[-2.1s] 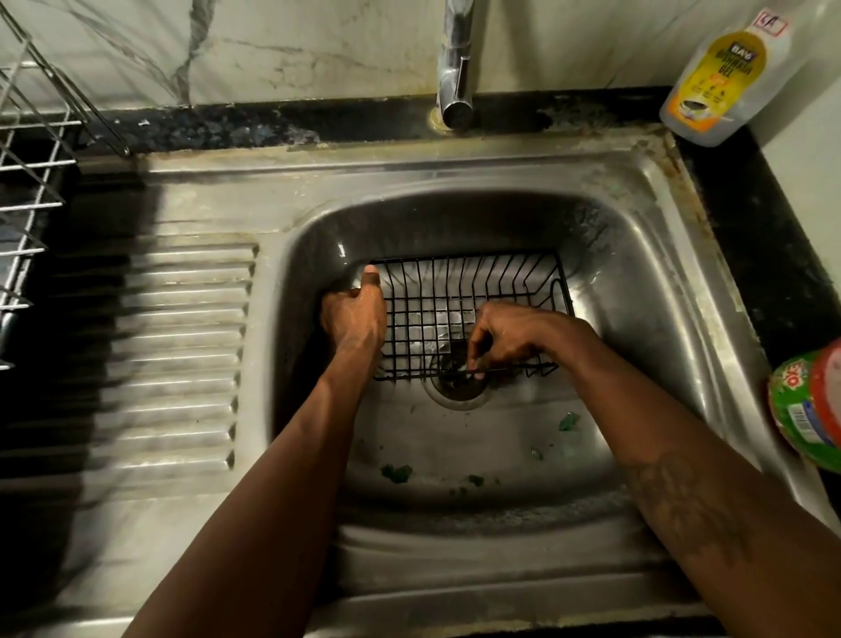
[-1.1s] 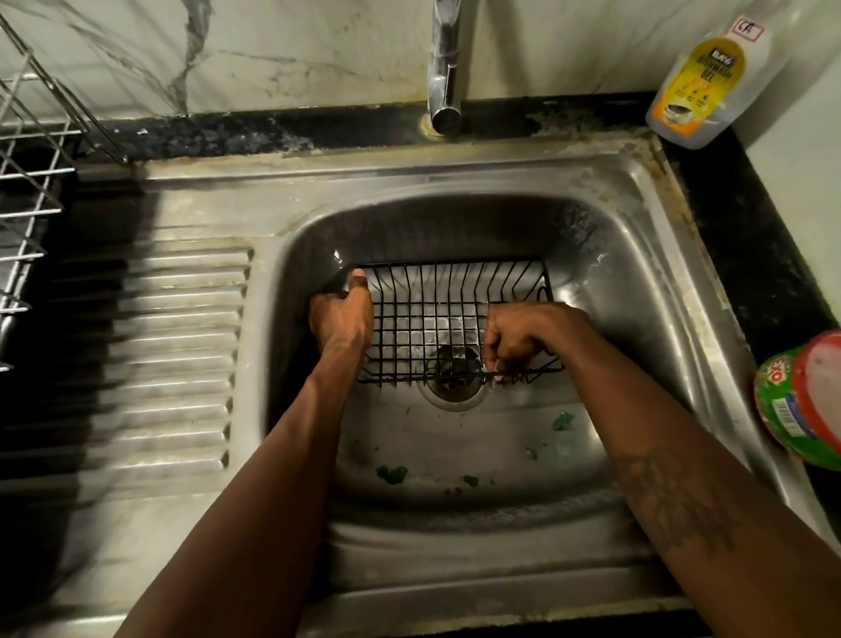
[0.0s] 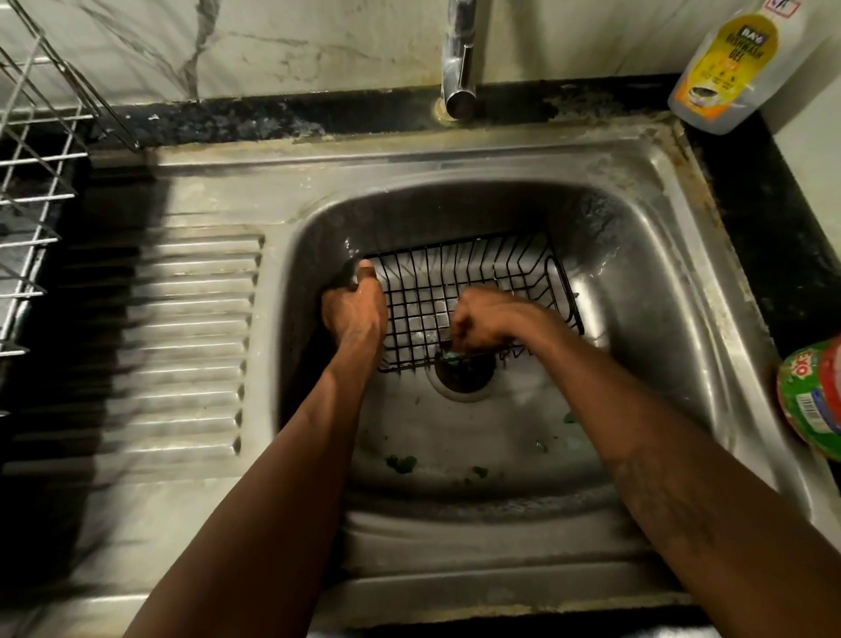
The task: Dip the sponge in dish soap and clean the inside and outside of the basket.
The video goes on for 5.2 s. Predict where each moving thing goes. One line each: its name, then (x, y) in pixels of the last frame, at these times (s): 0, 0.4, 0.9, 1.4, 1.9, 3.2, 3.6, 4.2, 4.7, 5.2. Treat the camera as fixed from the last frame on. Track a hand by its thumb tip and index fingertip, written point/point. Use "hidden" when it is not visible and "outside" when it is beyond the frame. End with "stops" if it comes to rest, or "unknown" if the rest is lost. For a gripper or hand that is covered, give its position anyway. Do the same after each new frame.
black wire basket: (470, 303) (479, 301) (481, 308) (492, 307) (488, 314) (474, 309) (477, 313) (481, 314) (502, 311) (498, 308)
small green soapy sponge: (453, 353) (479, 318) (509, 279) (415, 289) hidden (510, 273) (511, 273) (501, 341) (420, 265) (436, 258)
left hand: (366, 255)/(369, 286) (369, 257)/(374, 287) (377, 266)/(392, 298) (379, 263)/(385, 289) (387, 267)/(388, 290) (374, 255)/(374, 289) (376, 261)/(376, 291) (377, 265)/(389, 296) (389, 274)/(412, 307) (385, 272)/(410, 303)
right hand: (466, 350)/(455, 346) (433, 348)/(424, 337) (520, 294)/(521, 282) (407, 294)/(407, 304) (534, 288)/(528, 285) (531, 286)/(524, 289) (533, 282)/(515, 284) (518, 342)/(505, 342) (428, 266)/(418, 260) (449, 281)/(435, 235)

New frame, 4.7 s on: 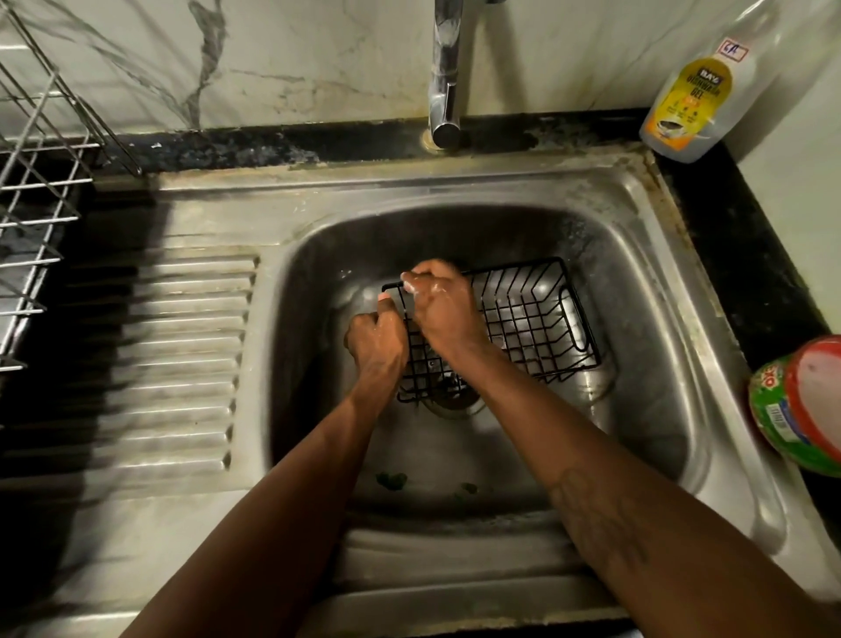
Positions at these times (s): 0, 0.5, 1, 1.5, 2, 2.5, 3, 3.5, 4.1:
small green soapy sponge: (410, 284) (425, 278) (473, 270) (441, 270) (383, 283) (458, 279) (404, 300) (424, 303) (450, 313)
left hand: (380, 293)/(402, 324) (376, 292)/(400, 321) (377, 291)/(395, 322) (372, 290)/(387, 316) (376, 290)/(393, 316) (375, 290)/(406, 314) (376, 287)/(394, 313) (378, 289)/(397, 321) (376, 289)/(394, 321)
right hand: (417, 285)/(408, 279) (438, 299)/(424, 256) (490, 279)/(474, 260) (463, 270)/(446, 262) (402, 288)/(392, 295) (472, 285)/(452, 268) (410, 315)/(407, 311) (440, 307)/(423, 294) (451, 322)/(444, 298)

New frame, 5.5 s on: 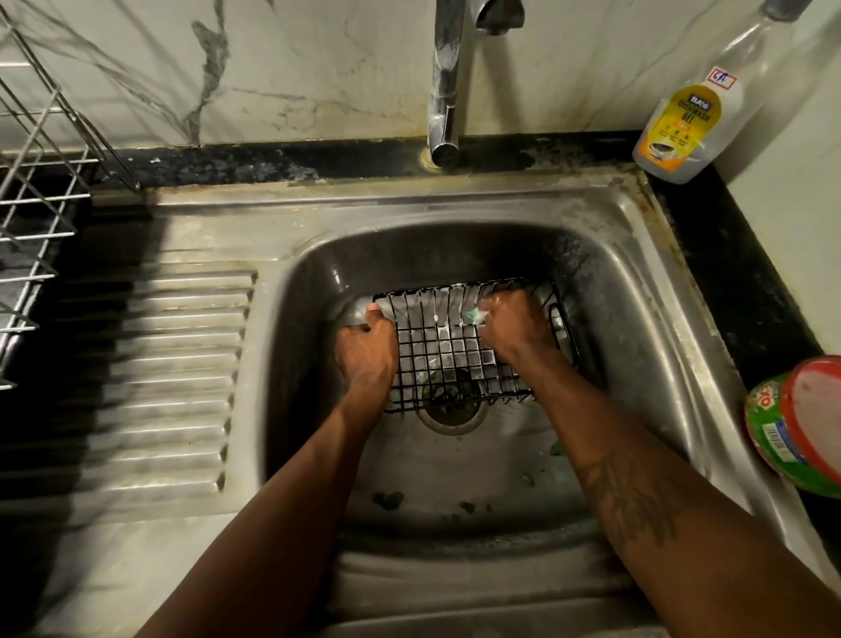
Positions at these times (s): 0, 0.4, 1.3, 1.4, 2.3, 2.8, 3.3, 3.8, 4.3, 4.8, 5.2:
black wire basket: (473, 346) (470, 344) (469, 342) (470, 340) (475, 343) (472, 339) (470, 347) (466, 371) (479, 383) (495, 384) (496, 380)
small green soapy sponge: (473, 316) (493, 310) (526, 265) (524, 265) (424, 292) (443, 310) (465, 290) (489, 279) (454, 279) (490, 275) (454, 281)
left hand: (374, 302)/(388, 333) (370, 302)/(385, 330) (368, 308)/(380, 333) (369, 309)/(384, 331) (368, 302)/(385, 333) (372, 298)/(378, 333) (418, 295)/(401, 302) (434, 316)/(408, 340) (428, 332)/(425, 335) (417, 324)/(416, 346) (408, 333)/(409, 341)
right hand: (494, 322)/(481, 311) (509, 318)/(503, 316) (532, 282)/(535, 265) (533, 282)/(534, 261) (424, 296)/(419, 286) (459, 322)/(437, 299) (481, 299)/(471, 276) (493, 297)/(495, 266) (459, 289)/(450, 273) (498, 286)/(491, 271) (463, 286)/(453, 280)

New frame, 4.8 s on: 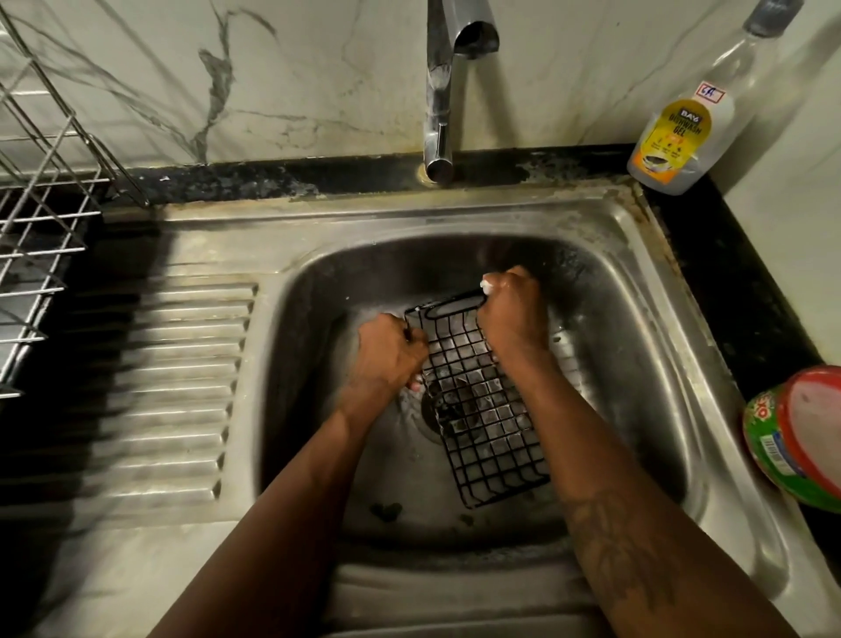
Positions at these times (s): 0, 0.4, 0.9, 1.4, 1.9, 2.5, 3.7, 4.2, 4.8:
small green soapy sponge: (488, 285) (453, 292) (414, 301) (466, 307) (452, 304) (424, 318) (442, 306) (456, 285) (401, 306)
left hand: (415, 334)/(413, 356) (407, 343)/(407, 351) (406, 345)/(406, 351) (410, 344)/(411, 353) (408, 340)/(408, 351) (404, 340)/(405, 351) (401, 344)/(396, 350) stops
right hand: (496, 297)/(489, 281) (461, 297)/(451, 291) (427, 300)/(417, 307) (475, 318)/(465, 305) (447, 304)/(453, 292) (433, 321)/(424, 332) (460, 312)/(450, 310) (467, 300)/(464, 280) (421, 313)/(410, 307)

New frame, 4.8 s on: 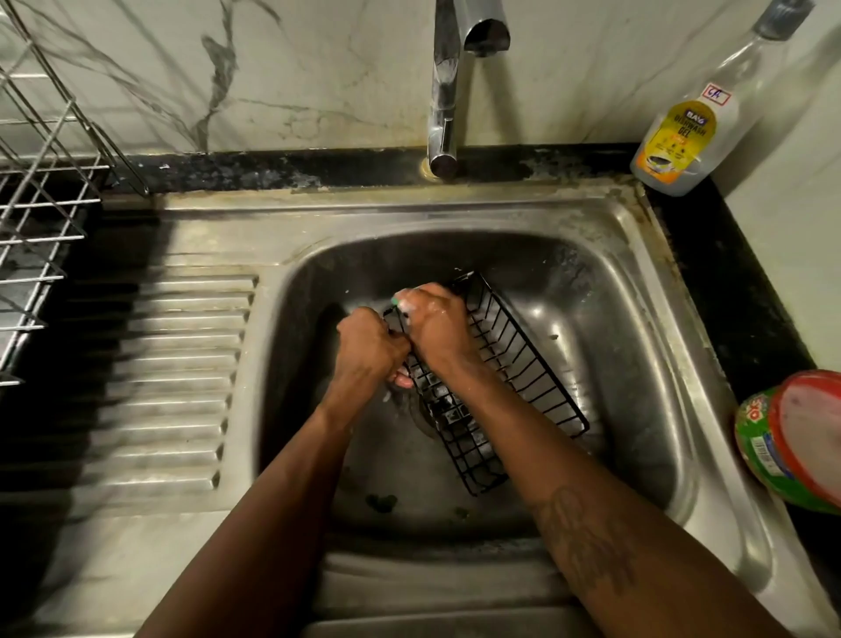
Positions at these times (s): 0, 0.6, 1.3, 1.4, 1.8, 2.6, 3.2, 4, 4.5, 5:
black wire basket: (484, 383) (473, 403) (490, 357) (490, 357) (480, 362) (472, 363) (474, 363) (477, 358) (480, 345) (485, 351)
small green soapy sponge: (401, 301) (438, 293) (431, 282) (402, 305) (488, 303) (491, 304) (533, 293) (511, 291) (432, 304) (435, 312)
left hand: (400, 345)/(396, 351) (420, 309)/(406, 323) (399, 335)/(397, 349) (398, 336)/(396, 349) (392, 342)/(393, 349) (384, 350)/(386, 359) (385, 354)/(389, 358) (387, 349)/(392, 356) (392, 348)/(395, 354) (394, 347)/(395, 357)
right hand: (420, 309)/(410, 302) (446, 306)/(433, 286) (438, 301)/(428, 281) (413, 317)/(403, 302) (500, 314)/(493, 304) (498, 321)/(491, 295) (549, 305)/(548, 286) (511, 313)/(517, 289) (433, 318)/(430, 312) (424, 328)/(436, 320)

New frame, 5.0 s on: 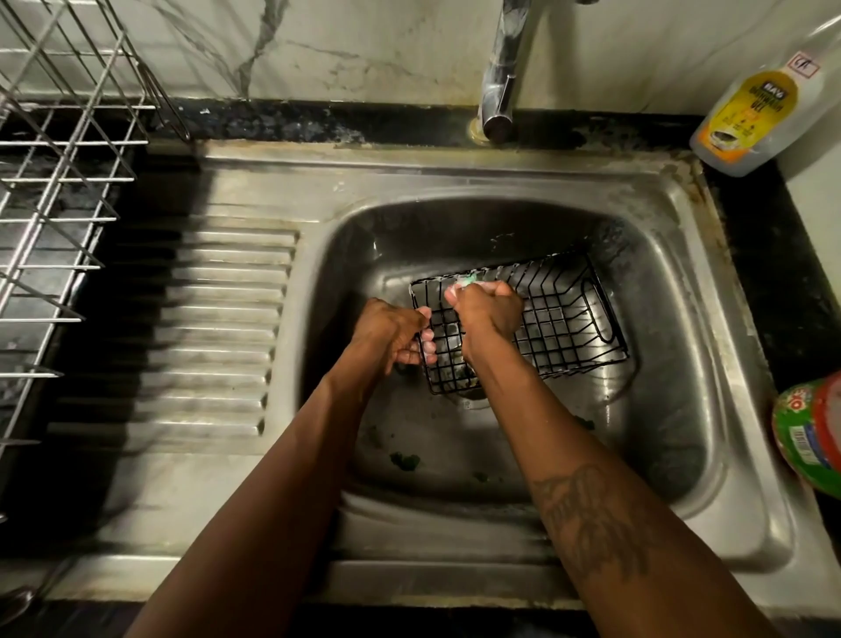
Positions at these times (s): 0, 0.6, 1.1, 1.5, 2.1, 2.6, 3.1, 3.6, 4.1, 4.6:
small green soapy sponge: (469, 281) (462, 280) (447, 284) (440, 311) (442, 300) (538, 293) (542, 297) (571, 304) (576, 281) (573, 258)
right hand: (456, 297)/(470, 290) (446, 290)/(451, 285) (434, 296)/(432, 297) (439, 311)/(423, 315) (441, 304)/(437, 309) (529, 302)/(529, 294) (536, 296)/(540, 291) (553, 307)/(567, 299) (563, 291)/(571, 277) (578, 277)/(578, 253)

